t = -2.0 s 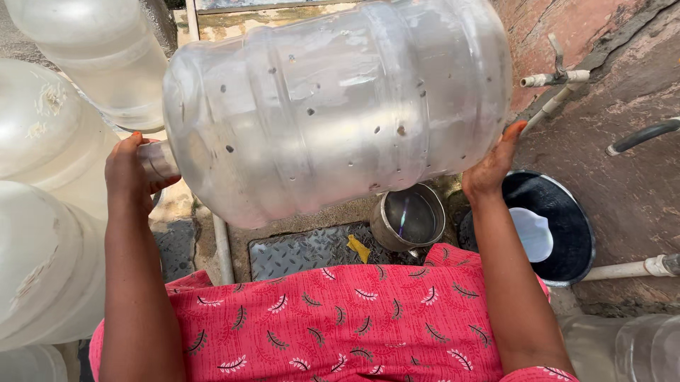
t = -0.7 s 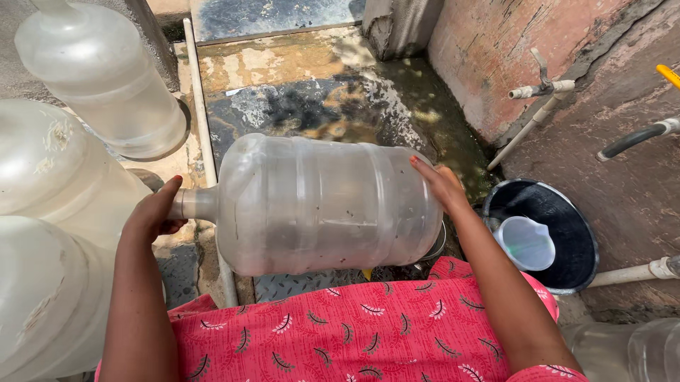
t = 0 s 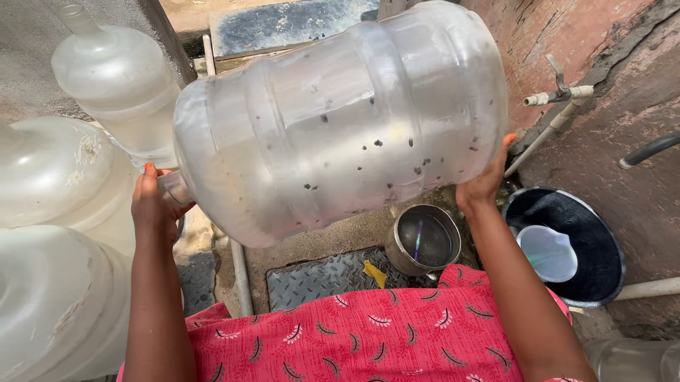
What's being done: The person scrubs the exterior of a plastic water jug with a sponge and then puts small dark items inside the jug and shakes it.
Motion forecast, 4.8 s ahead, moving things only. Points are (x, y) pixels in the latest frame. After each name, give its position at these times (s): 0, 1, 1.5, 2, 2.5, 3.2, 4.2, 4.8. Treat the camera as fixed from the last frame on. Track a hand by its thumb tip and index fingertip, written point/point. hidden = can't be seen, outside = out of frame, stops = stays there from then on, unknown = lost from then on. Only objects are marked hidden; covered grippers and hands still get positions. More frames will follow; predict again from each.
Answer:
large clear plastic water jug: (335, 125) (337, 124) (335, 194) (352, 135) (338, 211) (329, 143) (337, 139) (341, 101)
left hand: (148, 167)/(167, 171) (132, 161)/(147, 164) (202, 185)/(204, 208) (140, 158)/(150, 161) (206, 181)/(208, 200) (152, 162)/(168, 172) (155, 162)/(178, 169) (140, 174)/(142, 159)
right hand: (505, 141)/(470, 123) (488, 138)/(463, 121) (428, 153)/(430, 158) (502, 159)/(471, 138) (426, 168)/(434, 188) (490, 141)/(468, 128) (496, 139)/(466, 124) (521, 138)/(491, 110)

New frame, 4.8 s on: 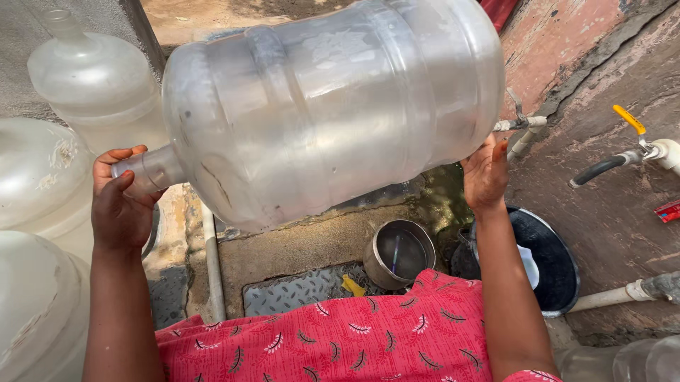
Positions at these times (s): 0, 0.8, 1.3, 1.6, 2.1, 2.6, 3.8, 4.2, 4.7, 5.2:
large clear plastic water jug: (329, 109) (321, 217) (327, 141) (319, 177) (326, 104) (314, 157) (328, 218) (324, 128) (331, 141) (314, 189)
left hand: (125, 179)/(127, 164) (185, 195)/(187, 216) (122, 173)/(139, 170) (165, 188)/(183, 204) (127, 175)/(117, 156) (128, 164)/(153, 175) (171, 179)/(191, 211) (122, 170)/(128, 152) (134, 166)/(163, 168) (156, 192)/(158, 197)
right hand: (500, 146)/(471, 121) (407, 171)/(410, 184) (482, 152)/(441, 132) (454, 151)/(421, 147) (487, 152)/(466, 127) (464, 151)/(426, 141) (423, 167)/(414, 177) (494, 157)/(466, 132) (486, 153)/(453, 137) (428, 173)/(423, 168)

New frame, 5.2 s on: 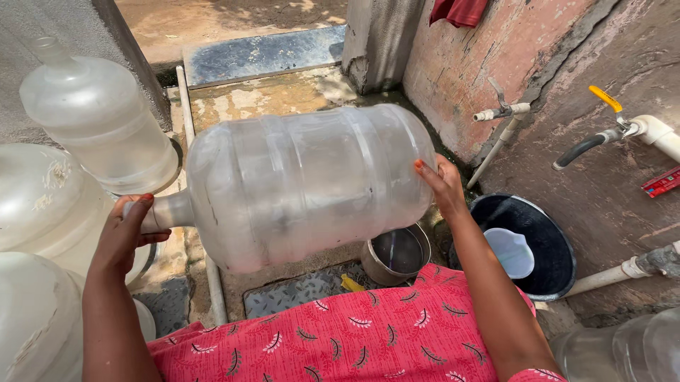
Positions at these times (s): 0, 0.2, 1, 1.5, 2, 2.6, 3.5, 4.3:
large clear plastic water jug: (306, 186) (311, 109) (316, 198) (320, 128) (314, 214) (306, 132) (320, 134) (295, 122)
left hand: (147, 197)/(149, 202) (99, 194)/(101, 189) (172, 184)/(176, 195) (127, 175)/(132, 174) (176, 195)/(179, 219) (84, 176)/(110, 174) (95, 175)/(113, 178) (101, 173)/(99, 152)
right hand: (421, 163)/(417, 159) (498, 147)/(465, 123) (405, 160)/(424, 181) (490, 141)/(463, 119) (395, 171)/(411, 189) (487, 140)/(447, 120) (494, 149)/(458, 125) (472, 143)/(454, 110)

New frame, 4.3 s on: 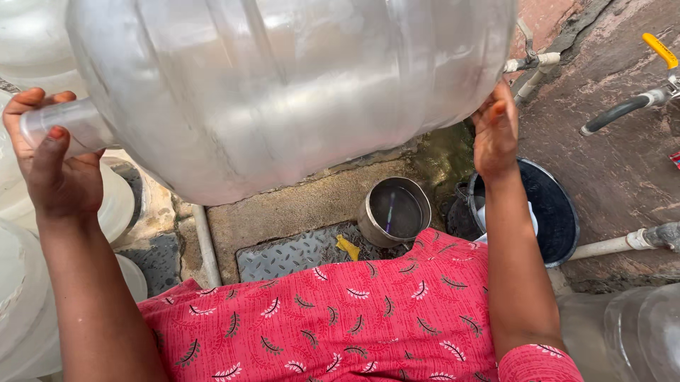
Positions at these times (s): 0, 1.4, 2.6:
large clear plastic water jug: (292, 76) (307, 106) (262, 124)
left hand: (58, 135)/(56, 110) (49, 146)/(83, 149) (71, 155)/(74, 140)
right hand: (503, 108)/(480, 66) (503, 105)/(472, 81) (456, 126)/(408, 127)

